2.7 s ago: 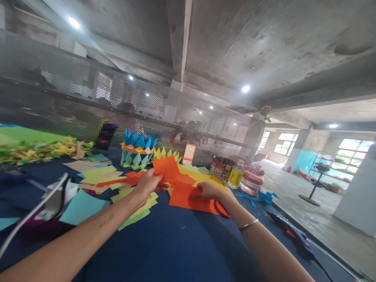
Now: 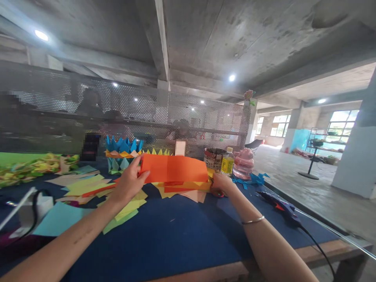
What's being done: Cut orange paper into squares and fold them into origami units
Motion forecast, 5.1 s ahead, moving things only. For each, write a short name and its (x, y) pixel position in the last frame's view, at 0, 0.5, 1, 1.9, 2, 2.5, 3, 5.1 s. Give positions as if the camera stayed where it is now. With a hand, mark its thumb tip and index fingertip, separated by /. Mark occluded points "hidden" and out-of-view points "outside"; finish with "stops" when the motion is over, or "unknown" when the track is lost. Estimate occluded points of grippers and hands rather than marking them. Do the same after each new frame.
long orange paper strip: hidden (170, 157) (177, 173) (180, 172) (180, 172) (179, 172) (177, 173) (182, 170)
orange paper squares: hidden (147, 162) (163, 176) (166, 177) (166, 177) (166, 177) (162, 180) (156, 181)
right hand: (209, 178)/(210, 174) (204, 159)/(199, 166) (180, 172)/(181, 172) (179, 175)/(183, 174) stops

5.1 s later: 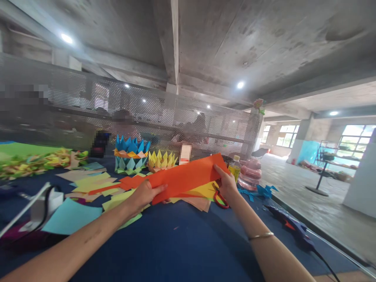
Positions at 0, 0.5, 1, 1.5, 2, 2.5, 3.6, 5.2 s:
red and yellow handled scissors: (220, 197) (224, 196) (199, 187) (190, 192) stops
long orange paper strip: (188, 175) (183, 171) (174, 160) (174, 157) (181, 161) (181, 161) (183, 161) (178, 173)
orange paper squares: (162, 186) (158, 182) (151, 175) (152, 173) (158, 178) (158, 178) (158, 178) (163, 182)
left hand: (174, 188)/(169, 191) (171, 183)/(164, 187) (165, 173)/(159, 175) (164, 170)/(161, 171) (169, 174)/(168, 174) (172, 174)/(169, 174) (172, 175)/(167, 180) (178, 184)/(172, 185)
right hand: (212, 163)/(215, 165) (219, 182)/(221, 179) (197, 191)/(195, 184) (183, 188)/(187, 194) (180, 191)/(187, 199) (180, 190)/(187, 199) (181, 189)/(183, 201) (178, 193)/(188, 201)

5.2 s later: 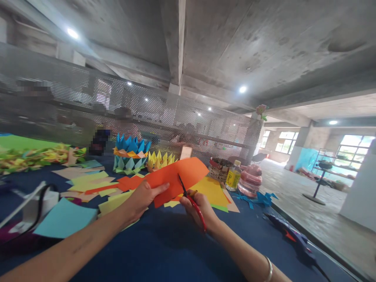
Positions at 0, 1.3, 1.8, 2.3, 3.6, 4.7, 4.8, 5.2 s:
red and yellow handled scissors: (191, 201) (193, 202) (191, 200) (200, 193) (191, 204) stops
long orange paper strip: (179, 177) hidden (174, 182) hidden (171, 184) (175, 190) stops
orange paper squares: (163, 186) hidden (164, 185) hidden (156, 190) (163, 198) stops
right hand: (178, 198)/(187, 207) (183, 193)/(184, 210) (182, 193)/(184, 211) (184, 187)/(193, 189) (178, 197)/(185, 215) unknown

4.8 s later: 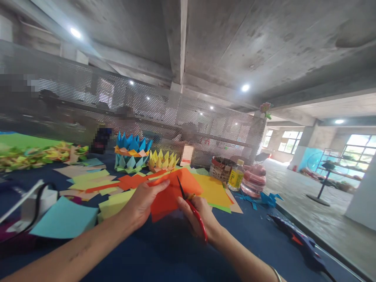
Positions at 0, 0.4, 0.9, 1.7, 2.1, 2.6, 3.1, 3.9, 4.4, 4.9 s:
red and yellow handled scissors: (190, 206) (189, 206) (189, 206) (188, 207) (189, 207) (189, 206) (190, 206) (190, 205) (191, 206) (219, 190)
long orange paper strip: (176, 190) (176, 191) (176, 191) (174, 191) (181, 188) (185, 187) (185, 187) (186, 186) (189, 188) (201, 206)
left hand: (175, 180)/(173, 178) (175, 180)/(173, 178) (176, 180)/(174, 178) (175, 180)/(174, 181) (174, 183)/(177, 181) (176, 185)/(180, 183) stops

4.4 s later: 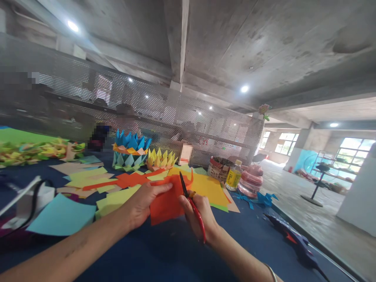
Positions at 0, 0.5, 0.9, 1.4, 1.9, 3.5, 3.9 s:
red and yellow handled scissors: (191, 204) (217, 189) (223, 206) stops
long orange paper strip: (189, 186) (201, 204) stops
orange paper squares: (166, 201) (163, 201) (161, 202) (158, 196) (159, 195) (159, 195) (162, 199)
right hand: (178, 195)/(190, 213) (212, 181)/(214, 187) (218, 192)/(217, 189) (171, 236)/(170, 237) (157, 246)/(157, 246) unknown

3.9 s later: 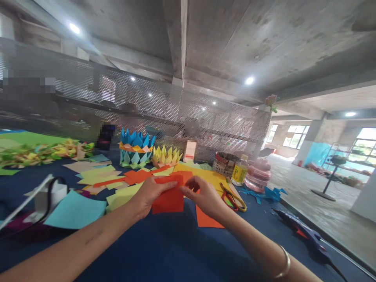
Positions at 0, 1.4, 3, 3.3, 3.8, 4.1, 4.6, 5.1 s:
long orange paper strip: (208, 215) (206, 209) (190, 177) stops
orange paper squares: (169, 195) (167, 177) (171, 180) stops
left hand: (182, 182)/(179, 180) (168, 175)/(164, 176) (171, 176)/(166, 162) (169, 175)/(169, 165) (172, 177)/(171, 166) (175, 176)/(171, 169) (177, 178)/(172, 172) (175, 176)/(172, 173)
right hand: (179, 190)/(185, 190) (204, 183)/(204, 180) (209, 168)/(208, 167) stops

